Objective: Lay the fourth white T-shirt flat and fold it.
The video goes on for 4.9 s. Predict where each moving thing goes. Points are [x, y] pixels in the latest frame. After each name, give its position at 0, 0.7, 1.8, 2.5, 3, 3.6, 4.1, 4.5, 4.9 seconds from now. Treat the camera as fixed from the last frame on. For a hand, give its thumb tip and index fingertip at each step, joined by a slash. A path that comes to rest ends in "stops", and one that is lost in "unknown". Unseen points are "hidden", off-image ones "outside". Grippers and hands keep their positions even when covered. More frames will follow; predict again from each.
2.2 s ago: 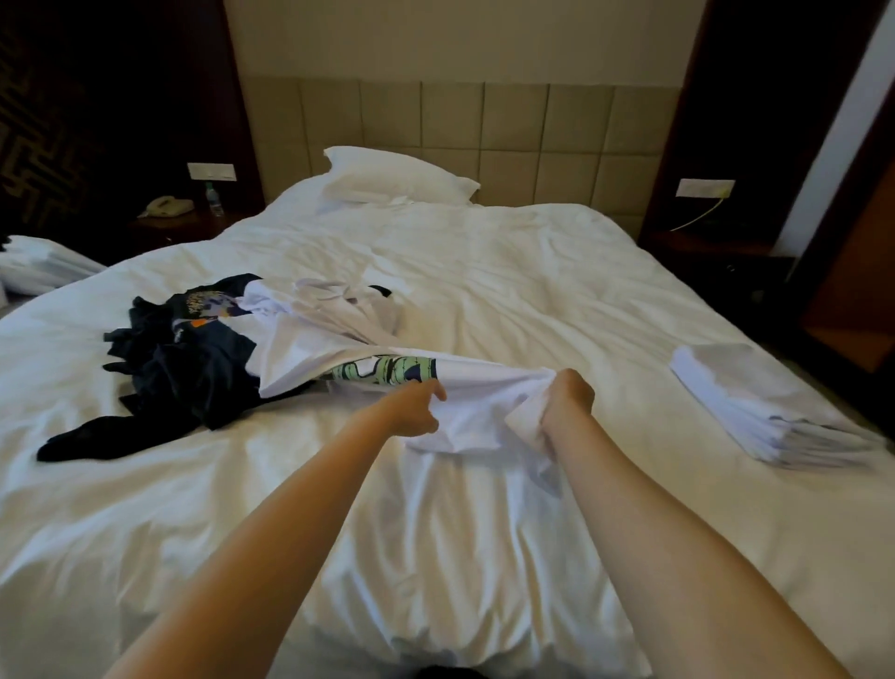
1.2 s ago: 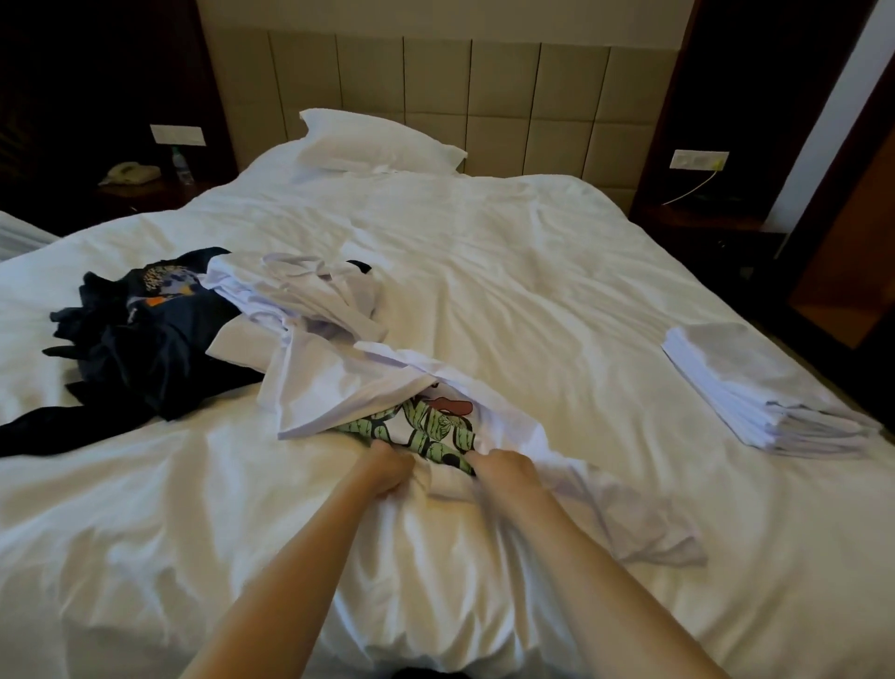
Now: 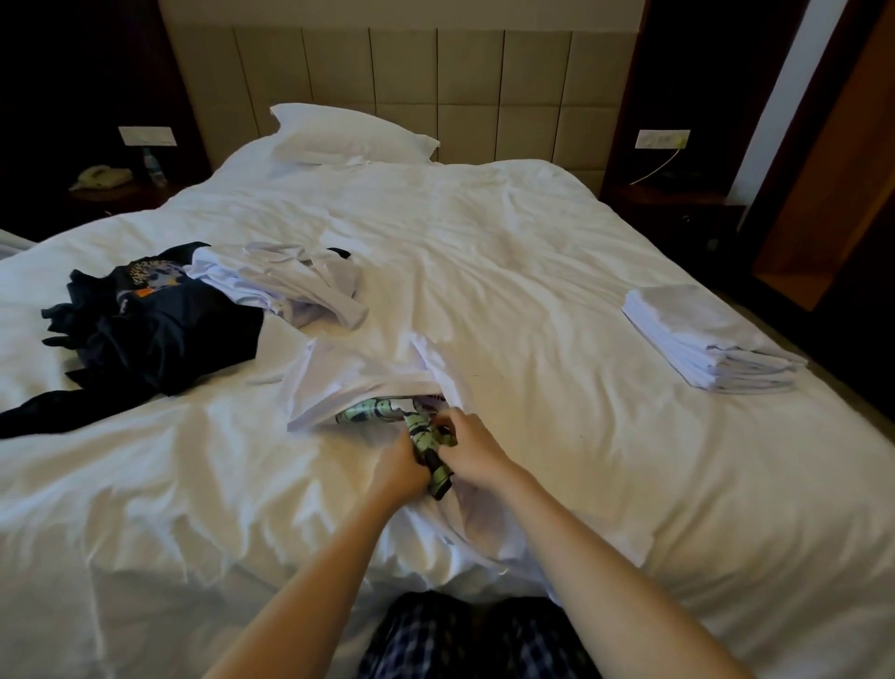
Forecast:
white T-shirt with green cactus lettering: [427, 445] [481, 467] [518, 482] [507, 497] [499, 477] [510, 422] [499, 389] [503, 393] [507, 391]
left hand: [428, 461]/[428, 435] [472, 408]/[497, 380] [492, 402]/[528, 387] [441, 378]/[477, 352] [427, 333]/[457, 312] [429, 302]/[412, 312] [417, 245]/[402, 251] [420, 269]/[426, 256] [388, 209]/[390, 232]
right hand: [442, 446]/[434, 418] [543, 413]/[545, 411] [550, 385]/[549, 394] [542, 435]/[507, 439] [506, 417]/[514, 395] [541, 297]/[552, 290] [553, 268]/[559, 266] [569, 261]/[587, 267] [557, 321]/[557, 303]

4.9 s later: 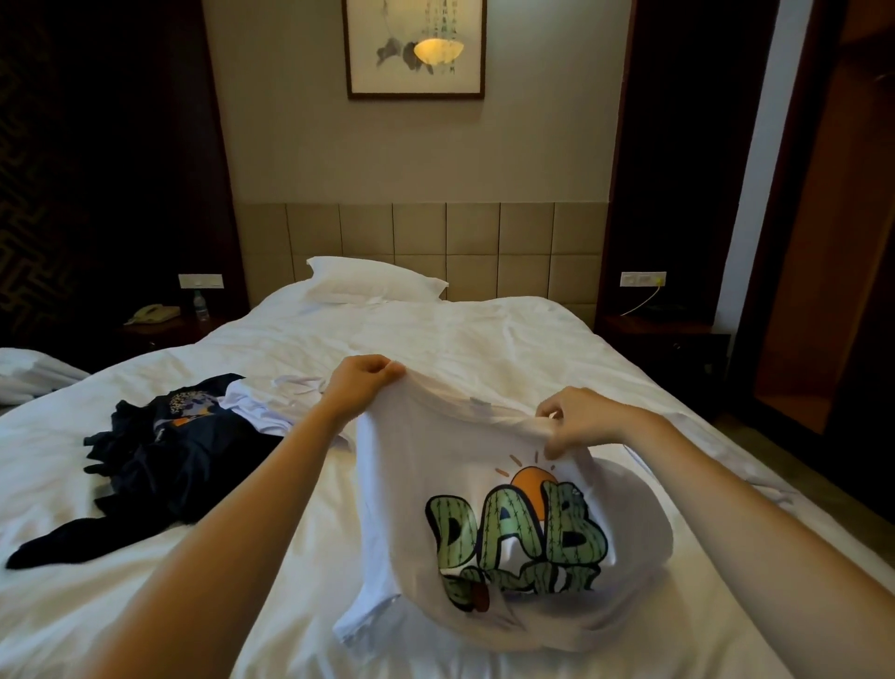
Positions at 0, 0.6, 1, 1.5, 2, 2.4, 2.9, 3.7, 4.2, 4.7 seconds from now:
white T-shirt with green cactus lettering: [501, 521] [489, 514] [477, 526] [489, 512] [479, 448] [472, 385] [484, 313] [511, 410] [510, 436] [513, 459]
left hand: [401, 362]/[402, 379] [380, 329]/[382, 347] [374, 349]/[377, 365] [361, 344]/[370, 362] [373, 277]/[381, 292] [368, 172]/[370, 196] [405, 10]/[405, 62] [450, 255]/[445, 246] [492, 268]/[500, 276] [504, 275]/[517, 281]
right hand: [542, 454]/[540, 439] [547, 436]/[565, 427] [549, 451]/[539, 428] [547, 363]/[577, 379] [568, 298]/[557, 294] [568, 174]/[584, 208] [618, 33]/[620, 86] [549, 226]/[548, 240] [493, 246]/[498, 271] [514, 265]/[514, 273]

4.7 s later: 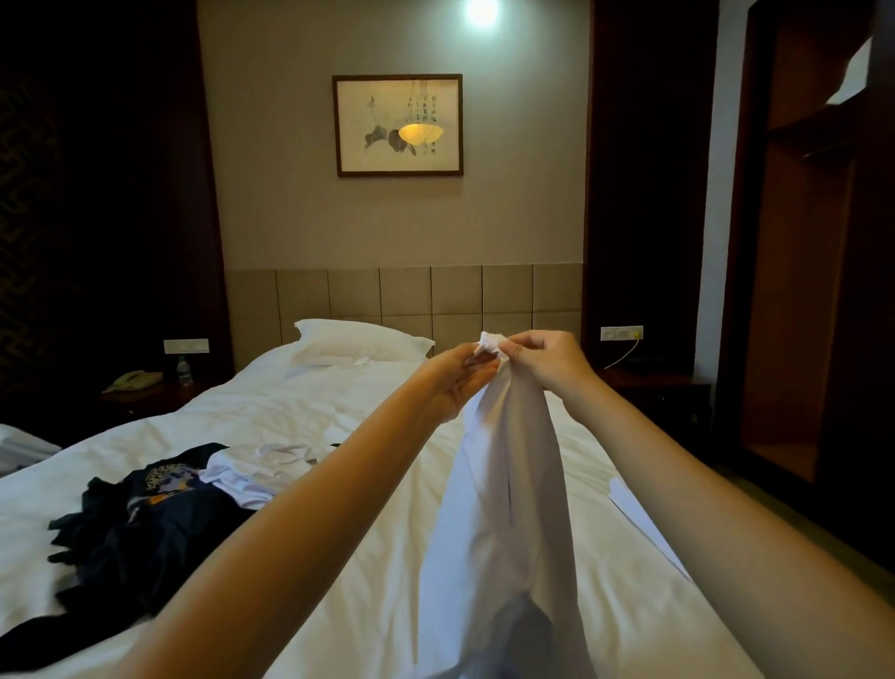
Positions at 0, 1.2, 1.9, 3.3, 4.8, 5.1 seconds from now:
white T-shirt with green cactus lettering: [503, 532] [510, 546] [511, 528] [506, 550] [533, 610] [519, 600]
left hand: [486, 348]/[498, 354] [516, 349]/[497, 360] [518, 329]/[505, 344] [440, 350]/[451, 360] [536, 431]/[526, 416] [513, 411]/[505, 404]
right hand: [495, 338]/[495, 345] [508, 347]/[506, 347] [513, 356]/[519, 368] [506, 440]/[511, 451] [546, 478]/[548, 476] [549, 509]/[578, 522]

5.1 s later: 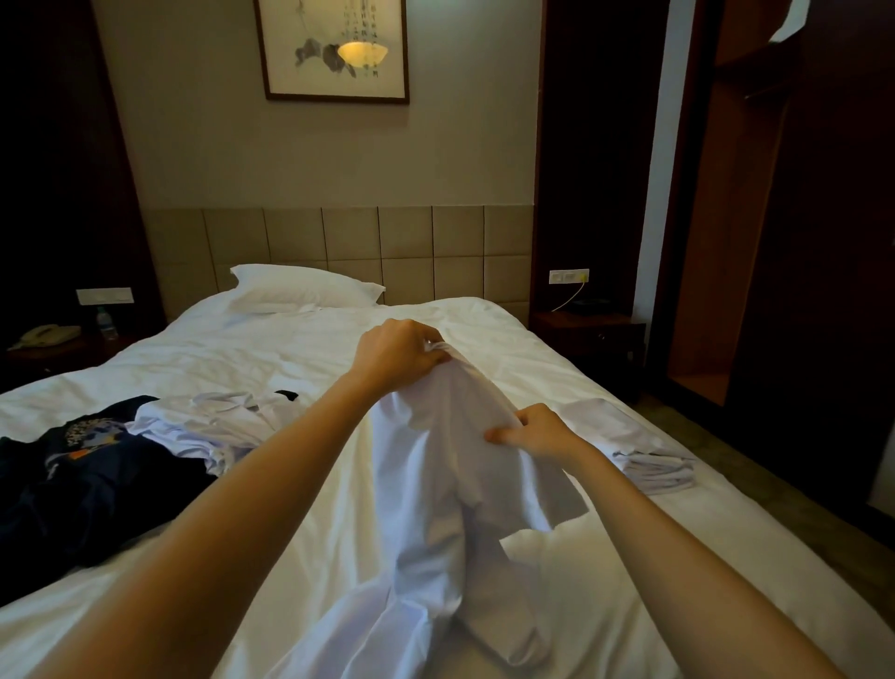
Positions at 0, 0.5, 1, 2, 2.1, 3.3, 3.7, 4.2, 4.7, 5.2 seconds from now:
white T-shirt with green cactus lettering: [450, 515] [433, 498] [403, 491] [388, 340] [384, 329] [389, 340] [403, 433] [403, 441] [421, 476] [424, 501]
left hand: [446, 342]/[439, 336] [402, 326]/[395, 322] [374, 310]/[370, 308] [331, 204]/[328, 167] [313, 172]/[315, 145] [296, 87]/[299, 91] [344, 257]/[342, 255] [357, 321]/[354, 318] [383, 395]/[385, 392] [385, 422]/[380, 404]
right hand: [481, 433]/[507, 443] [503, 417]/[517, 432] [523, 413]/[515, 410] unknown

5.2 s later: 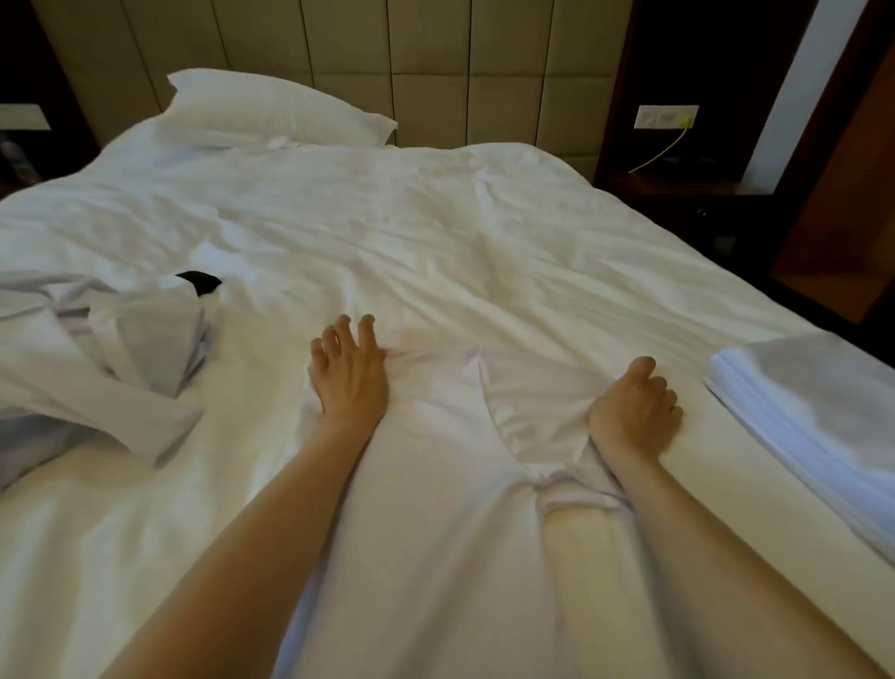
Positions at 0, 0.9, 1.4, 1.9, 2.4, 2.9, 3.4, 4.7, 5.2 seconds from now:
white T-shirt with green cactus lettering: [441, 518] [431, 541] [429, 573] [431, 570] [405, 562] [411, 559] [428, 484] [426, 564] [407, 652]
left hand: [369, 352]/[360, 314] [603, 539]/[612, 470] [448, 407]/[484, 408] [424, 421]/[425, 397] [367, 389]/[336, 351] [347, 380]/[321, 399] [369, 331]/[353, 320] [358, 555]/[348, 539] outside
right hand: [628, 393]/[643, 373] [636, 409]/[638, 439] [573, 390]/[567, 376] [449, 398]/[437, 363] [426, 419]/[445, 375] [461, 402]/[475, 409] [477, 348]/[497, 349] [489, 525]/[494, 516] outside

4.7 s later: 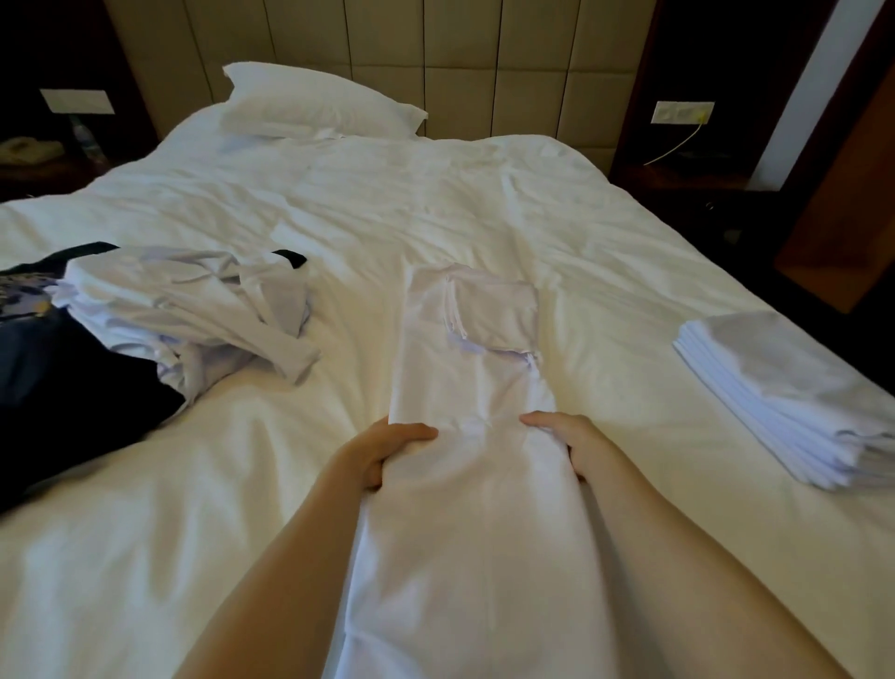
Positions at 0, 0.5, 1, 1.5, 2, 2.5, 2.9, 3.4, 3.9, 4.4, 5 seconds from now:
white T-shirt with green cactus lettering: [475, 448] [476, 470] [480, 495] [487, 548] [487, 561] [489, 550] [484, 540] [486, 540] [497, 564] [489, 490] [489, 478]
left hand: [435, 437]/[427, 430] [443, 552]/[438, 561] [410, 643]/[403, 620] outside/[411, 635] outside/[378, 673] outside outside outside outside/[395, 675] [377, 548]/[378, 520] [416, 576]/[386, 560]
right hand: [516, 427]/[519, 425] [520, 532]/[519, 537] [566, 633]/[566, 611] outside/[568, 657] outside outside outside outside outside [605, 567]/[600, 535] [567, 601]/[574, 589]

